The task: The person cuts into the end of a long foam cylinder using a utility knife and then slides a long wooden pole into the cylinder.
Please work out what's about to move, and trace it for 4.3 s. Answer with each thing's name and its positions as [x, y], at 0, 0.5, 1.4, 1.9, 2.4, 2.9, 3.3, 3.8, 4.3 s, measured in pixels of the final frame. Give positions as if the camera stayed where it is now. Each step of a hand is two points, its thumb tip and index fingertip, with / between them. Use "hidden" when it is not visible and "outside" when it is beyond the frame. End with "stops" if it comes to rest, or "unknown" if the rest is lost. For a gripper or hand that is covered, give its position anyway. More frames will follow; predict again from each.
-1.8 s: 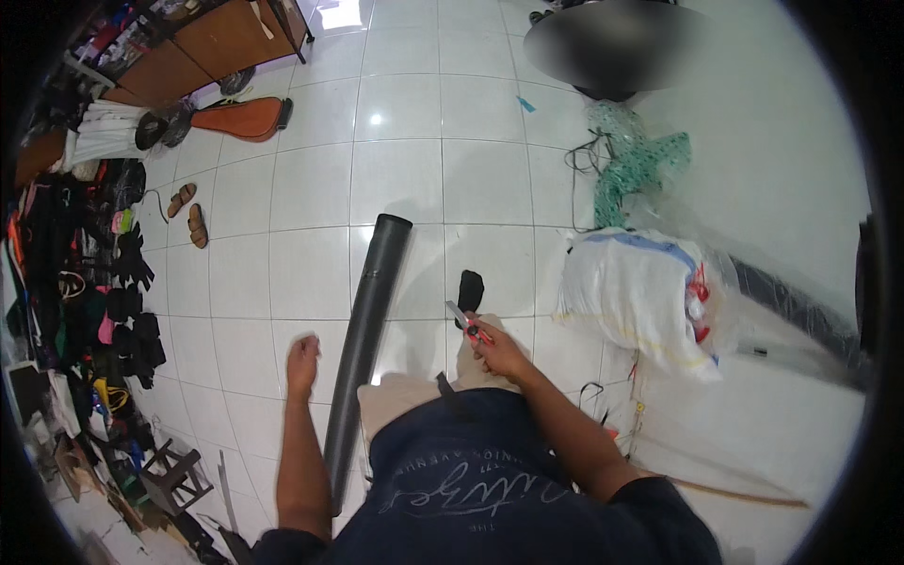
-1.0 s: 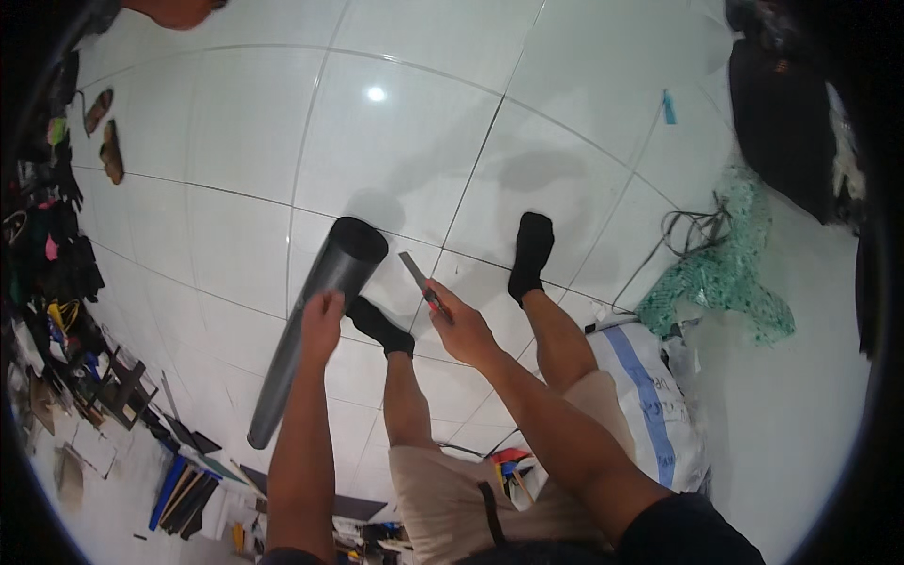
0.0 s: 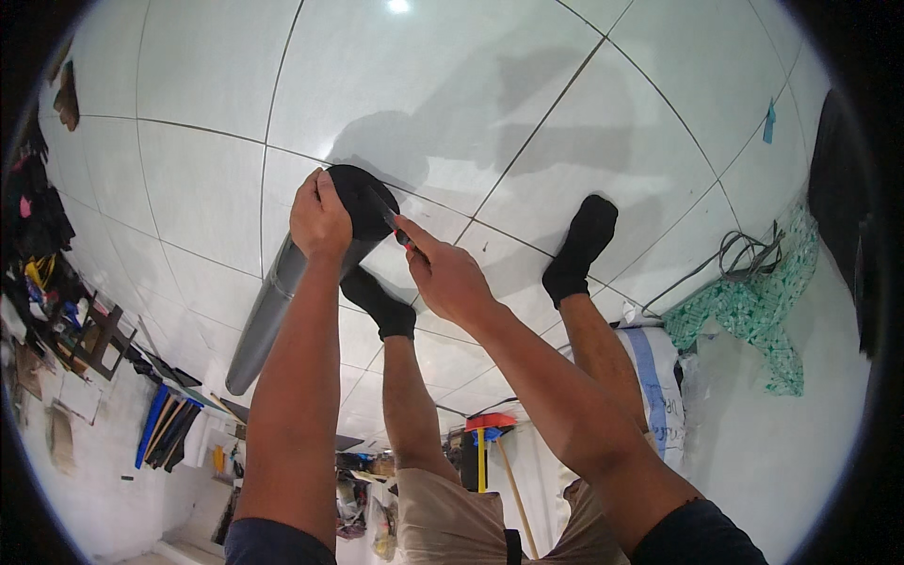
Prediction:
red utility knife: [400, 234] [395, 238] [393, 246] [388, 252] [392, 228] [398, 232] [402, 222] [395, 257] [387, 266]
right hand: [415, 255]/[406, 221] [409, 264]/[402, 227] [402, 280]/[403, 237] [389, 294]/[397, 255] [402, 247]/[394, 212] [412, 240]/[393, 216] [410, 242]/[395, 214] [404, 280]/[395, 239] [394, 290]/[396, 246]

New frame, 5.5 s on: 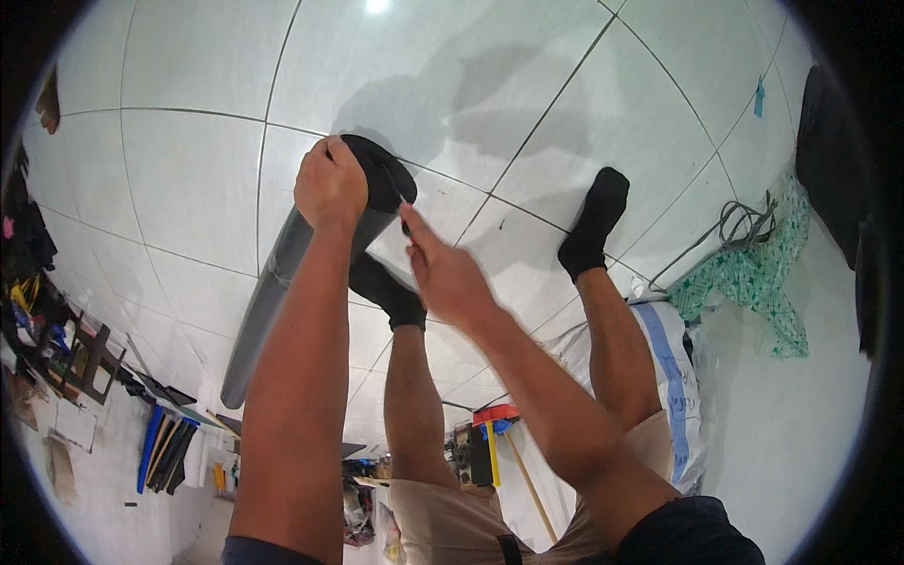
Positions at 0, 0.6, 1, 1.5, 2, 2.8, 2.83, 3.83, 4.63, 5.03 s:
long dark gray foam cylinder: [285, 257] [286, 252] [282, 258] [282, 258] [311, 244] [274, 227] [273, 226] [244, 208] stops
red utility knife: [405, 222] [417, 194] [409, 215] [398, 242] [452, 270] [425, 233] [419, 228] [311, 194] [316, 122] [313, 136]
left hand: [333, 138]/[334, 145] [335, 133]/[333, 142] [329, 139]/[331, 146] [326, 136]/[327, 144] [296, 110]/[294, 122] [258, 106]/[246, 112] [257, 105]/[244, 111] [230, 86]/[231, 91] [233, 87]/[235, 93] unknown
right hand: [415, 247]/[411, 206] [436, 217]/[419, 184] [421, 235]/[408, 197] [402, 279]/[409, 229] [450, 300]/[458, 252] [433, 265]/[433, 221] [426, 259]/[425, 215] [315, 219]/[322, 171] [336, 137]/[318, 112] [330, 152]/[312, 120]

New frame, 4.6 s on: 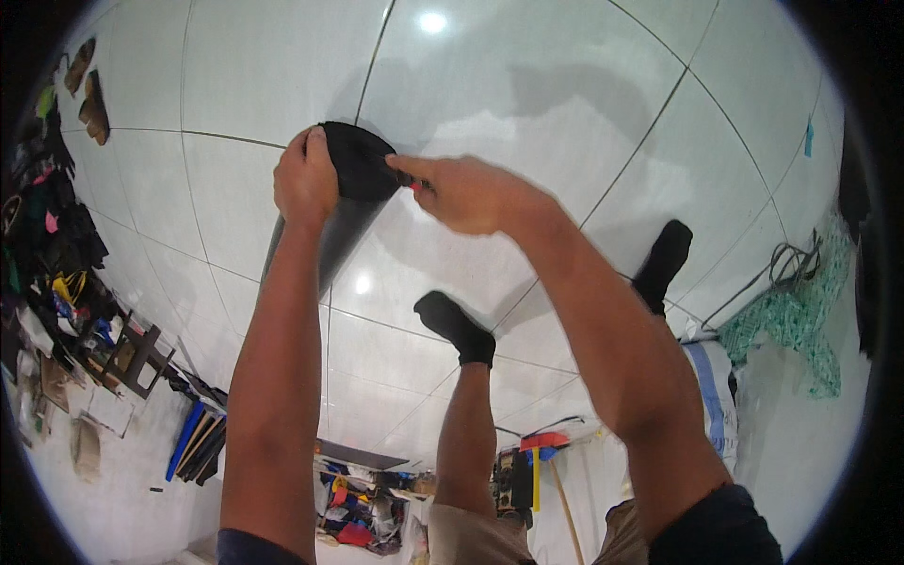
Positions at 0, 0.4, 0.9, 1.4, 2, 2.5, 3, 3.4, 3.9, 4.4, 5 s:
long dark gray foam cylinder: [332, 246] [330, 248] [327, 251] [331, 247] [335, 247] [333, 251] [334, 250] [335, 250] [293, 263] stops
red utility knife: [408, 179] [407, 195] [415, 221] [400, 220] [418, 189] [418, 229] [408, 249] [445, 244] [661, 400] hidden outside
right hand: [431, 198]/[408, 167] [426, 214]/[404, 177] [432, 256]/[422, 205] [403, 258]/[410, 210] [436, 210]/[411, 174] [429, 247]/[418, 202] [412, 276]/[419, 230] [451, 275]/[460, 221] [656, 422]/[660, 401] unknown

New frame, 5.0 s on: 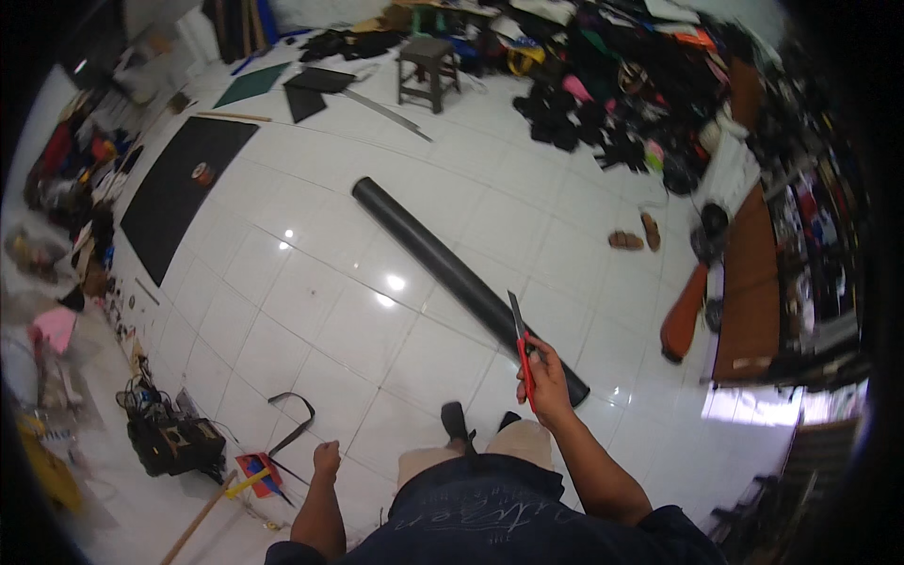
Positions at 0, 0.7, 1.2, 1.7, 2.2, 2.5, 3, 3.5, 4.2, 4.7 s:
red utility knife: [523, 350] [391, 197] [354, 145] [337, 119] [338, 107] [352, 136] [367, 172] stops
left hand: [340, 442]/[341, 446] [310, 383]/[318, 391] [264, 316]/[267, 322] [273, 223]/[276, 234] [297, 169]/[300, 177] [325, 163]/[327, 171] [339, 178]/[344, 185] [330, 182]/[337, 187] stops
right hand: [535, 357]/[529, 343] [384, 206]/[396, 199] [350, 143]/[360, 146] [332, 119]/[339, 113] [333, 108]/[340, 108] [352, 134]/[355, 137] [370, 166]/[370, 172] [365, 172]/[367, 179] stops

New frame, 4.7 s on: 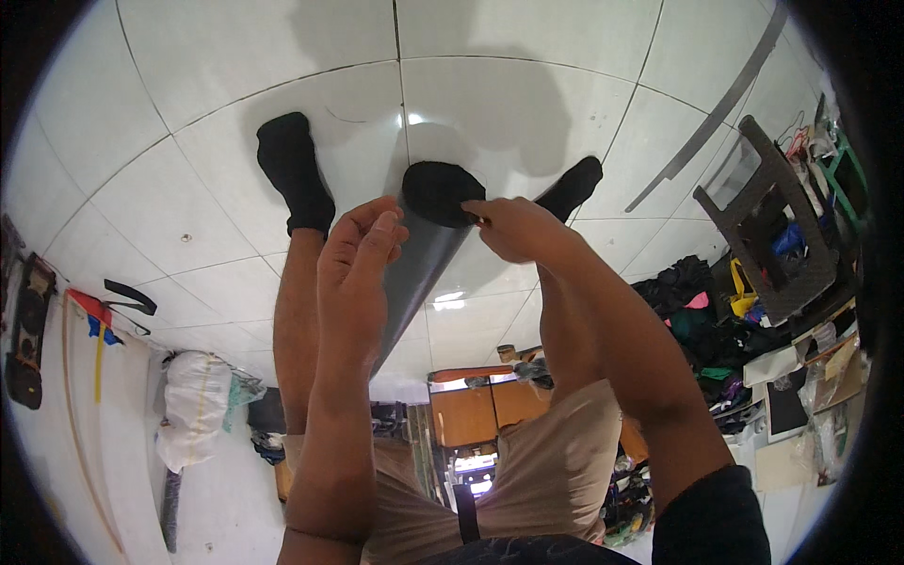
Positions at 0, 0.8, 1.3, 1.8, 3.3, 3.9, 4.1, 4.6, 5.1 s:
long dark gray foam cylinder: [411, 274] [411, 274] [411, 274] [411, 274] [411, 274] [411, 274] [411, 274] [388, 284] [344, 265]
red utility knife: [477, 219] [470, 229] [466, 227] [467, 231] [472, 223] [470, 234] [497, 254] [576, 254] [581, 251]
left hand: [377, 216]/[389, 205] [382, 223]/[392, 211] [382, 218]/[395, 207] [378, 219]/[388, 207] [395, 224]/[404, 209] [393, 229]/[402, 213] [394, 231]/[401, 218] [473, 224]/[432, 188] [374, 224]/[360, 178]
right hand: [482, 222]/[465, 203] [488, 254]/[473, 220] [485, 256]/[471, 221] [481, 241]/[468, 223] [484, 233]/[469, 213] [488, 247]/[473, 225] [517, 267]/[504, 237] [577, 273]/[579, 238] [577, 275]/[580, 243]

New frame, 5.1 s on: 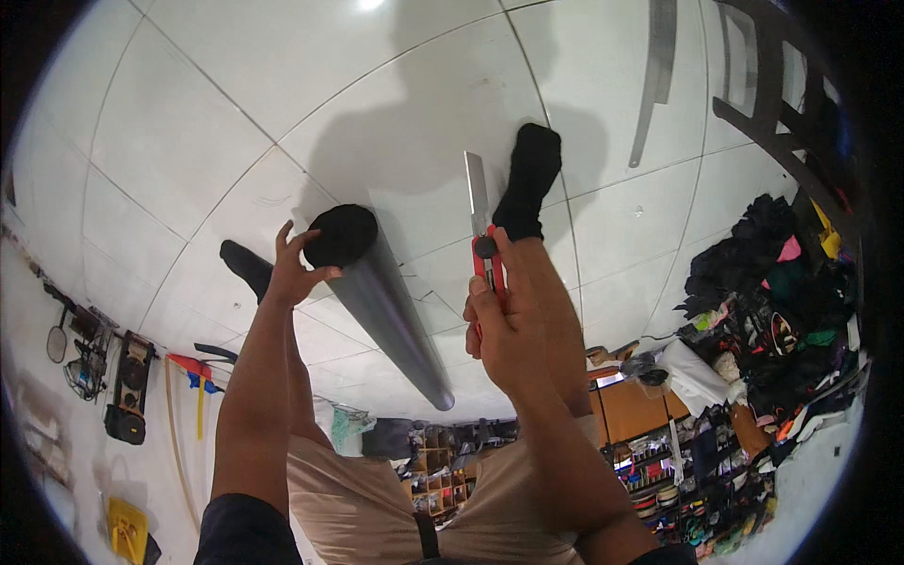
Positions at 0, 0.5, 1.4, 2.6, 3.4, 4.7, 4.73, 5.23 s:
long dark gray foam cylinder: [379, 299] [326, 313] [282, 313] hidden [284, 309] stops
red utility knife: [486, 251] [365, 300] [286, 232] [301, 260] [305, 266] [302, 261] [302, 263] [312, 280]
left hand: [335, 270]/[315, 235] [272, 251]/[270, 247] [267, 250]/[269, 242] unknown
right hand: [475, 285]/[491, 239] [377, 321]/[368, 283] [286, 240]/[287, 234] [300, 259]/[298, 249] [318, 285]/[309, 260] [303, 267]/[302, 253] [303, 269]/[298, 256] [317, 289]/[312, 267]

